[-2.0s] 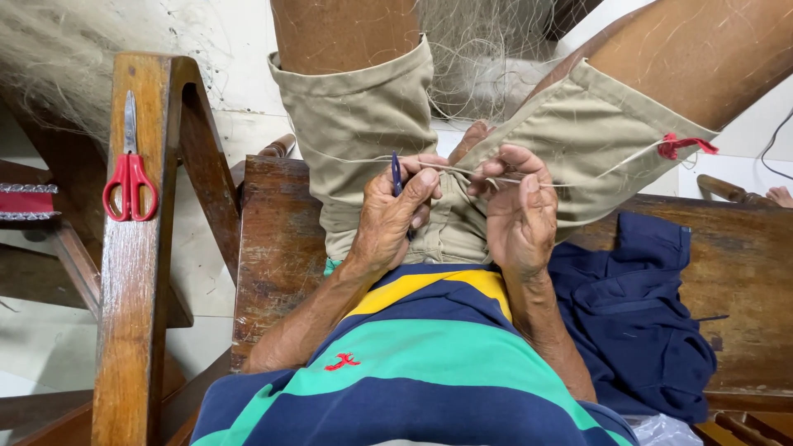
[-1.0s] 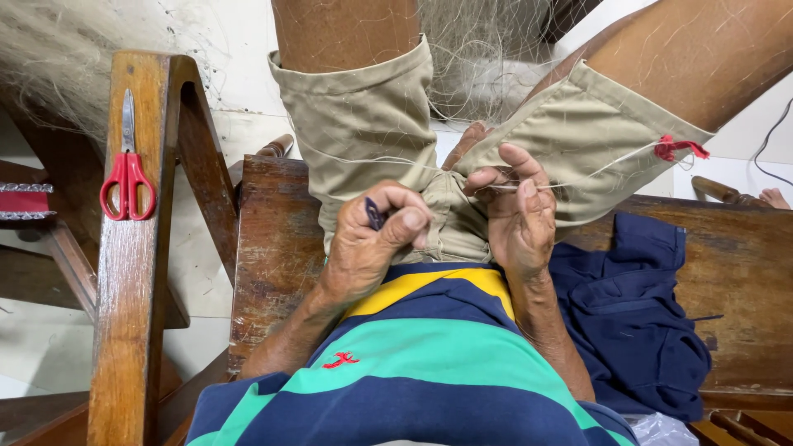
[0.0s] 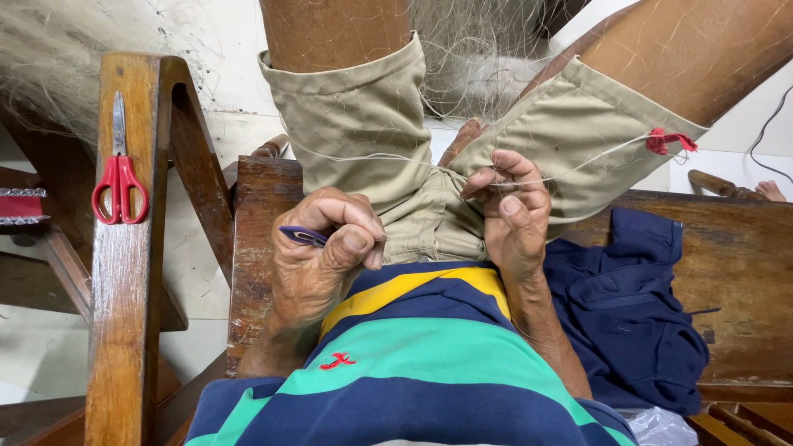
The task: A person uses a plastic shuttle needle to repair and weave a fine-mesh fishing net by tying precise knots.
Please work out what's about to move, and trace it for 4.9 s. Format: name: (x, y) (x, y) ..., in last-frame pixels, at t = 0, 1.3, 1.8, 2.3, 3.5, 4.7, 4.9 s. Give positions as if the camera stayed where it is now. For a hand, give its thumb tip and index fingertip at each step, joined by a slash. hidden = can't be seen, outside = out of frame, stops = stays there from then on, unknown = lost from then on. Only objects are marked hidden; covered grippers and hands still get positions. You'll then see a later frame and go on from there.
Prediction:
blue plastic shuttle needle: (307, 237) (267, 121) (249, 66) (236, 25) (157, 168) (259, 266) (271, 229)
fine-mesh fishing net with white cord and red tie: (481, 181) (491, 159) (518, 98) (547, 34) (471, 128) (444, 151) (444, 154)
left hand: (372, 226)/(380, 229) (269, 96)/(291, 113) unknown
right hand: (508, 200)/(501, 157) (692, 123)/(627, 106) unknown

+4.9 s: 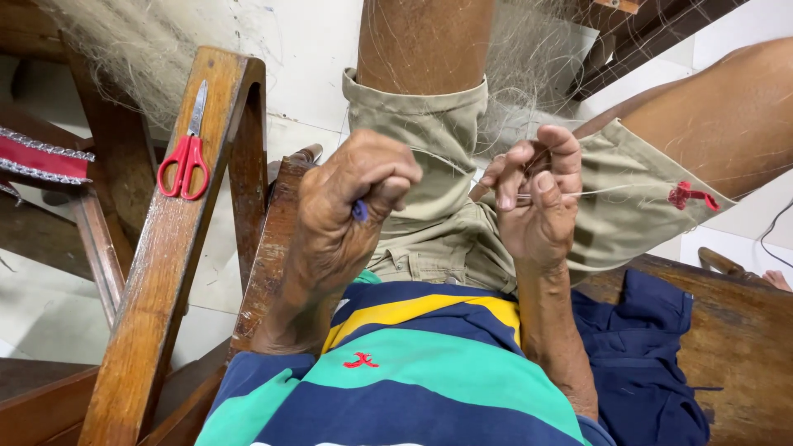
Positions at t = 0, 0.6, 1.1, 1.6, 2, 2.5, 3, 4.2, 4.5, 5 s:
blue plastic shuttle needle: (359, 211) (499, 129) (493, 130) (516, 116) (498, 114) (485, 143) (433, 184) (414, 224) (424, 211) (418, 185)
left hand: (407, 184)/(420, 175) (516, 135)/(501, 128) (494, 134)/(520, 101) (531, 122)/(519, 121) (520, 122)/(513, 124) (511, 146)/(520, 123) (464, 178)/(480, 187) (464, 198)/(476, 200) (466, 193)/(475, 196) (423, 199)/(447, 184)
right hand: (543, 176)/(545, 135) (553, 186)/(557, 146) (573, 168)/(568, 141) (536, 176)/(539, 150) (547, 176)/(542, 167) (561, 179)/(556, 170) (551, 180)/(550, 166) (554, 177)/(552, 154) (540, 171)/(544, 148) (533, 164)/(537, 145)

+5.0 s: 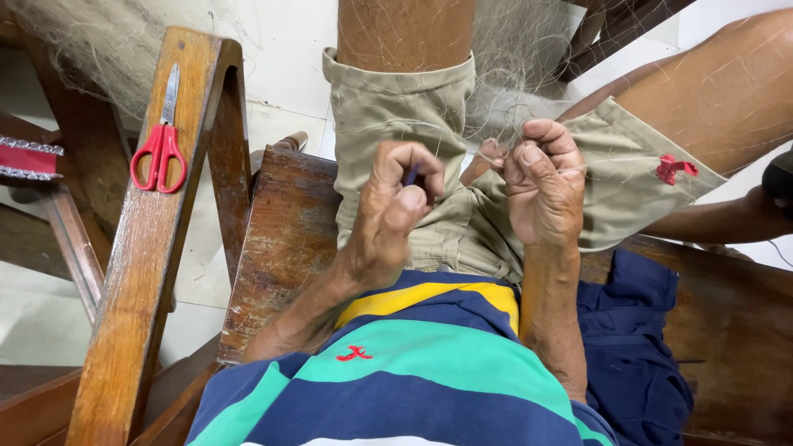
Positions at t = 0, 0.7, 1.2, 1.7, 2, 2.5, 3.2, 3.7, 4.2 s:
blue plastic shuttle needle: (410, 176) (455, 235) (545, 311) (645, 333) (643, 338) (625, 335) (613, 318) (612, 317) (551, 246)
fine-mesh fishing net with white cord and red tie: (503, 159) (503, 158) (499, 159) (498, 166) (497, 167) (497, 173) (492, 174) (494, 166) (502, 167)
left hand: (416, 190)/(440, 174) (452, 243)/(464, 239) (538, 309)/(563, 304) (624, 332)/(655, 331) (627, 336)/(661, 334) (610, 331)/(640, 329) (598, 315)/(625, 314) (598, 314)/(624, 312) (534, 260)/(555, 246)
right hand: (526, 149)/(531, 129) (525, 151)/(534, 126) (521, 149)/(530, 128) (532, 157)/(535, 139) (534, 163)/(534, 142) (556, 168)/(530, 146) (507, 191)/(511, 149) (522, 175)/(528, 141) (540, 163)/(542, 135)

